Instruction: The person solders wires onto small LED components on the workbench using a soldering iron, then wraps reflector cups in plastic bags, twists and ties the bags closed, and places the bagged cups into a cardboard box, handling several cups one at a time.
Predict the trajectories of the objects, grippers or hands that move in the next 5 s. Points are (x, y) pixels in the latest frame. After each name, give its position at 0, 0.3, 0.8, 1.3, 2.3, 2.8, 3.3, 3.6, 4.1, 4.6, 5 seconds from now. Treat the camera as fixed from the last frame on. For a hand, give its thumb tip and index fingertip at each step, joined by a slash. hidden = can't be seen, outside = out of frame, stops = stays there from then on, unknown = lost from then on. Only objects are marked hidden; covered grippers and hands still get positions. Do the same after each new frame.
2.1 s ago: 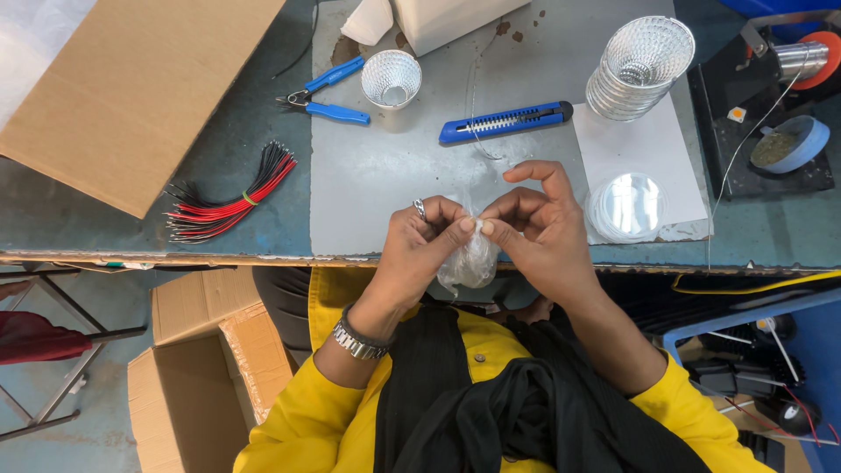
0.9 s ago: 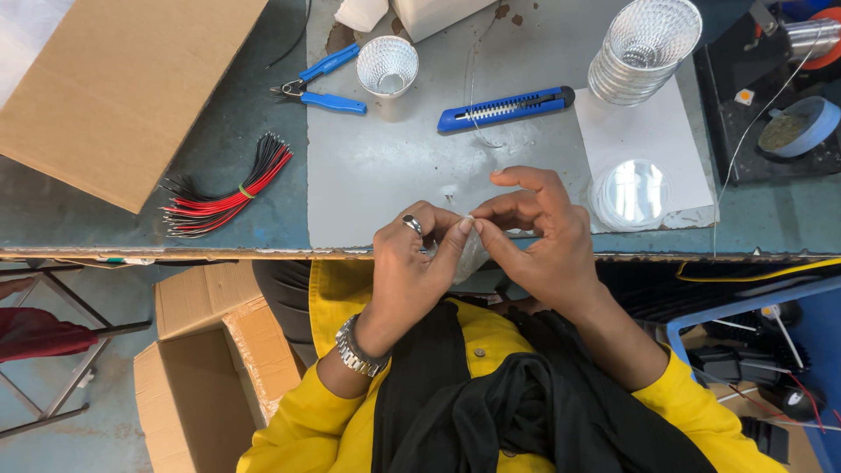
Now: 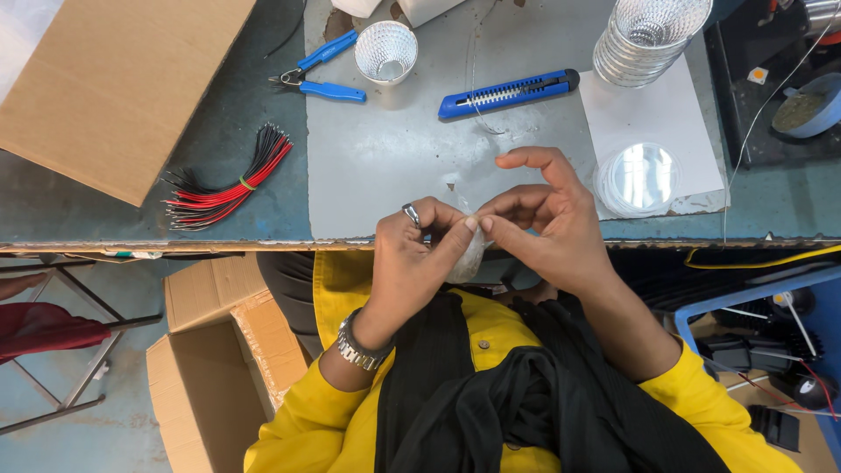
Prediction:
clear plastic bag: (468, 252) (467, 254) (464, 258) (474, 259) (474, 254) (483, 245) (478, 247) (479, 248) (477, 255) (479, 238) (470, 234)
left hand: (469, 223)/(464, 230) (469, 225)/(466, 231) (469, 225)/(468, 231) (481, 232)/(473, 238) (469, 227)/(469, 221) (474, 231)/(475, 215) (470, 229)/(470, 222) (471, 233)/(470, 227) (475, 237)/(470, 234) (475, 230)/(469, 207) (485, 234)/(476, 213)
right hand: (490, 222)/(503, 163) (492, 223)/(502, 157) (489, 226)/(497, 157) (484, 228)/(492, 173) (483, 231)/(484, 217) (490, 224)/(493, 215) (488, 232)/(483, 221) (485, 230)/(482, 223) (480, 232)/(479, 226) (492, 224)/(489, 216) (493, 221)/(498, 208)

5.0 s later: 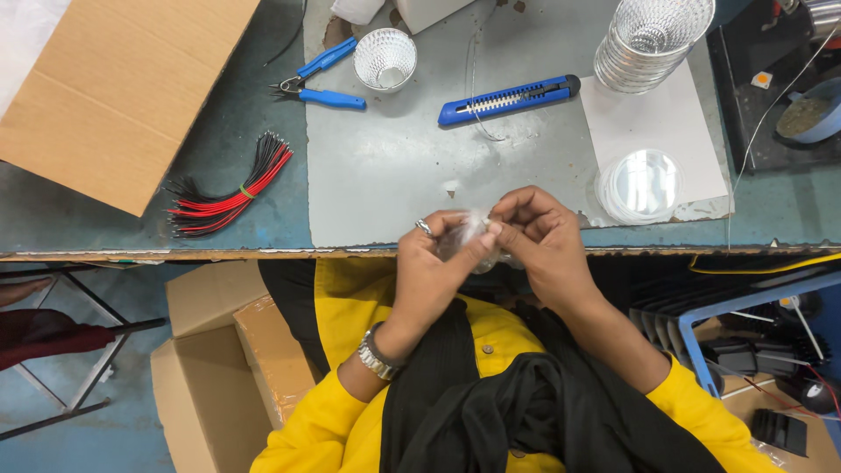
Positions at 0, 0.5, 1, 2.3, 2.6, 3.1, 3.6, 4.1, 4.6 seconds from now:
clear plastic bag: (470, 240) (472, 249) (471, 260) (481, 243) (479, 243) (478, 243) (482, 251) (483, 252) (487, 235)
left hand: (485, 241)/(477, 219) (461, 230)/(466, 236) (464, 232)/(467, 240) (472, 230)/(475, 228) (473, 229)/(473, 228) (473, 227)/(470, 227) (474, 227)/(470, 229) (470, 220)/(473, 219) (491, 235)/(484, 239)
right hand: (494, 228)/(498, 214) (502, 231)/(518, 215) (484, 243)/(480, 222) (492, 226)/(527, 167) (493, 237)/(521, 179) (486, 242)/(510, 191) (487, 234)/(506, 190) (496, 225)/(513, 186) (512, 217)/(529, 188)

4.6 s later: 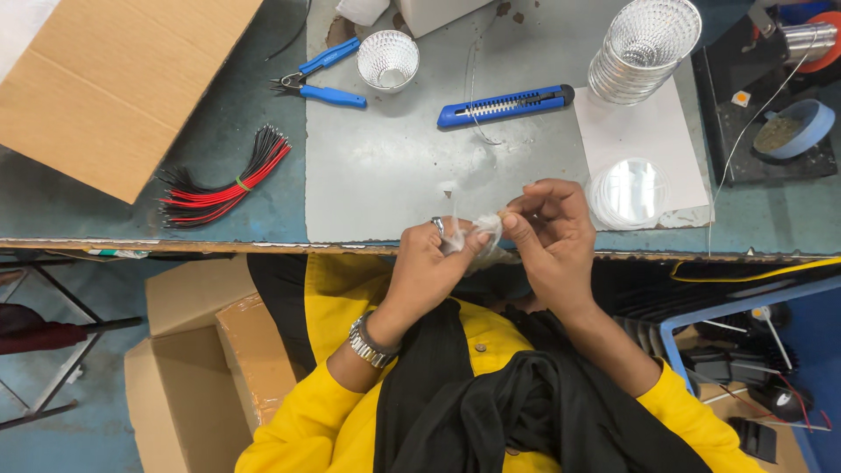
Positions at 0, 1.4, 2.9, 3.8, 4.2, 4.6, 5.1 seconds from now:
clear plastic bag: (481, 236) (485, 291) (426, 299) (438, 306) (452, 318) (391, 316) (335, 282)
torn knotted scrap of plastic: hidden hidden hidden (461, 278) (488, 287) (591, 316) outside
left hand: (485, 236)/(477, 240) (500, 290)/(485, 294) (441, 281)/(437, 273) (439, 268)/(443, 285) (453, 281)/(449, 305) (372, 262)/(382, 279) (302, 248)/(321, 248)
right hand: (506, 219)/(523, 191) (474, 238)/(495, 246) (471, 268)/(457, 253) (477, 291)/(472, 291) (498, 303)/(482, 297) (581, 335)/(557, 328) outside

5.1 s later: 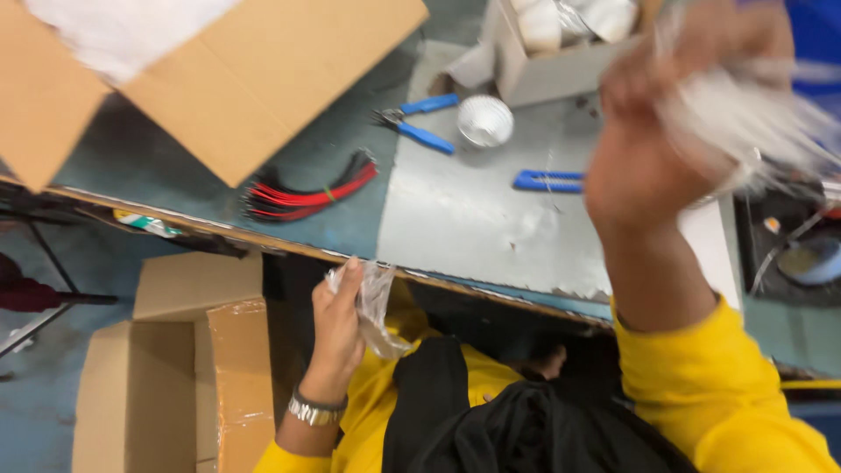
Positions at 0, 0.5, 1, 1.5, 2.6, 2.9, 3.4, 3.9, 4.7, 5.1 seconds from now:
clear plastic bag: (376, 305) (305, 321) (377, 243) (498, 201) (521, 248) (534, 229) outside hidden hidden hidden
torn knotted scrap of plastic: (742, 118) outside hidden hidden hidden hidden hidden hidden hidden hidden
clear round lens: hidden hidden hidden (522, 227) (522, 269) (507, 270) (537, 254) (543, 261) (552, 275) (690, 288)
left hand: (354, 265)/(370, 269) (273, 291)/(291, 293) (331, 212)/(350, 217) (495, 148)/(499, 161) (521, 236)/(491, 253) (494, 221)/(477, 230) outside outside (466, 250)/(470, 223) (549, 367)/(565, 329)
right hand: (700, 72)/(672, 86) (307, 28)/outside (419, 242)/(391, 191) (525, 233)/(517, 226) (552, 232)/(512, 220) (539, 249)/(516, 232) (538, 252)/(539, 230) (543, 261)/(545, 239) (573, 267)/(567, 249) (698, 297)/(703, 292)

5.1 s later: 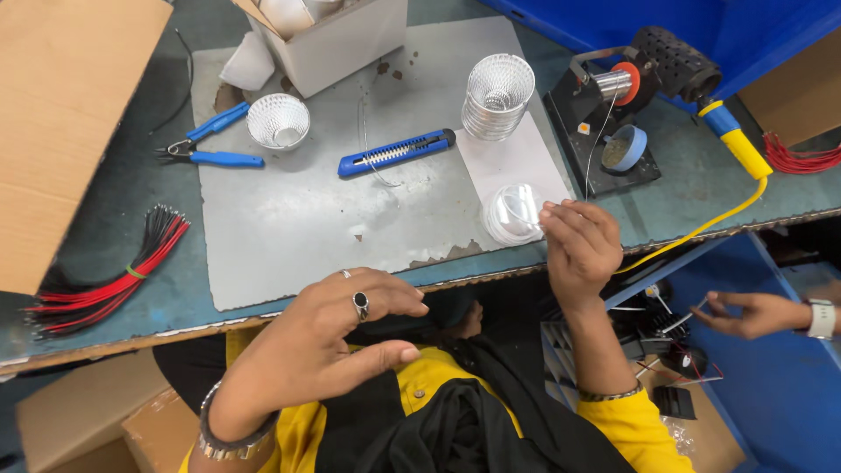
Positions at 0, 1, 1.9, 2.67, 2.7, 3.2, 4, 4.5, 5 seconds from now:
clear round lens: (536, 214) (609, 185) (568, 233) hidden hidden hidden hidden (511, 214) (511, 215)
silver faceted reflector cup: (279, 122) (279, 122) (279, 122) (279, 122) (279, 122) (279, 122) (279, 122) (298, 199) (352, 256)
left hand: (407, 359)/(413, 315) (434, 364)/(438, 322) unknown
right hand: (546, 219)/(544, 214) (624, 200)/(634, 194) (560, 240)/(562, 233) unknown

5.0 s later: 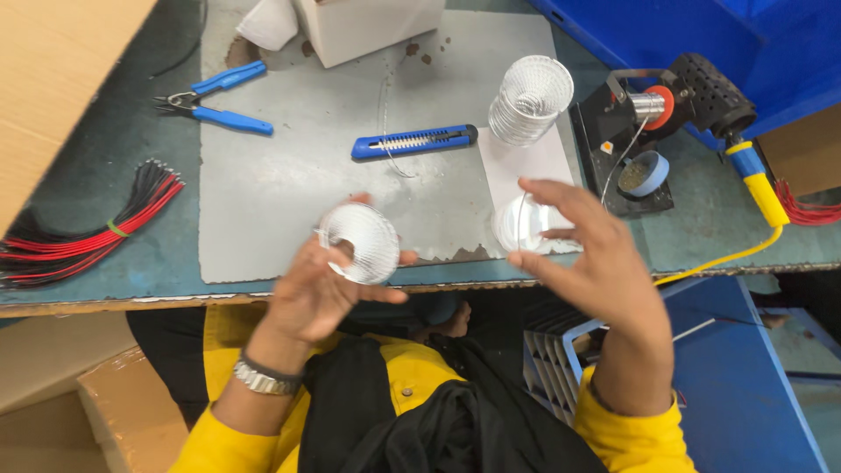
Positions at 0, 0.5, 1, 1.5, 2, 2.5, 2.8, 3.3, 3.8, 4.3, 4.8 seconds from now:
clear round lens: (528, 226) (455, 278) (429, 269) (433, 269) (433, 270) (435, 296) (432, 292) (442, 271) (417, 168) hidden hidden
silver faceted reflector cup: (357, 244) (409, 263) (416, 268) (417, 271) (427, 266) (429, 279) (427, 277) (438, 256) (409, 155) outside outside
left hand: (329, 252)/(370, 197) (409, 275)/(416, 217) (408, 258)/(429, 234) (412, 263)/(429, 231) (428, 303)/(425, 234) (439, 305)/(424, 241) (437, 300)/(425, 241) (449, 285)/(430, 227) (412, 148)/(401, 109) outside (407, 112)/(411, 92)
right hand: (517, 261)/(524, 190) (450, 310)/(446, 241) (429, 311)/(421, 242) (428, 312)/(419, 243) (433, 308)/(412, 273) (439, 301)/(427, 273) (439, 295)/(430, 277) (484, 264)/(452, 216) (443, 237)/(443, 194) (410, 255)/(403, 246) (452, 211)/(457, 191)

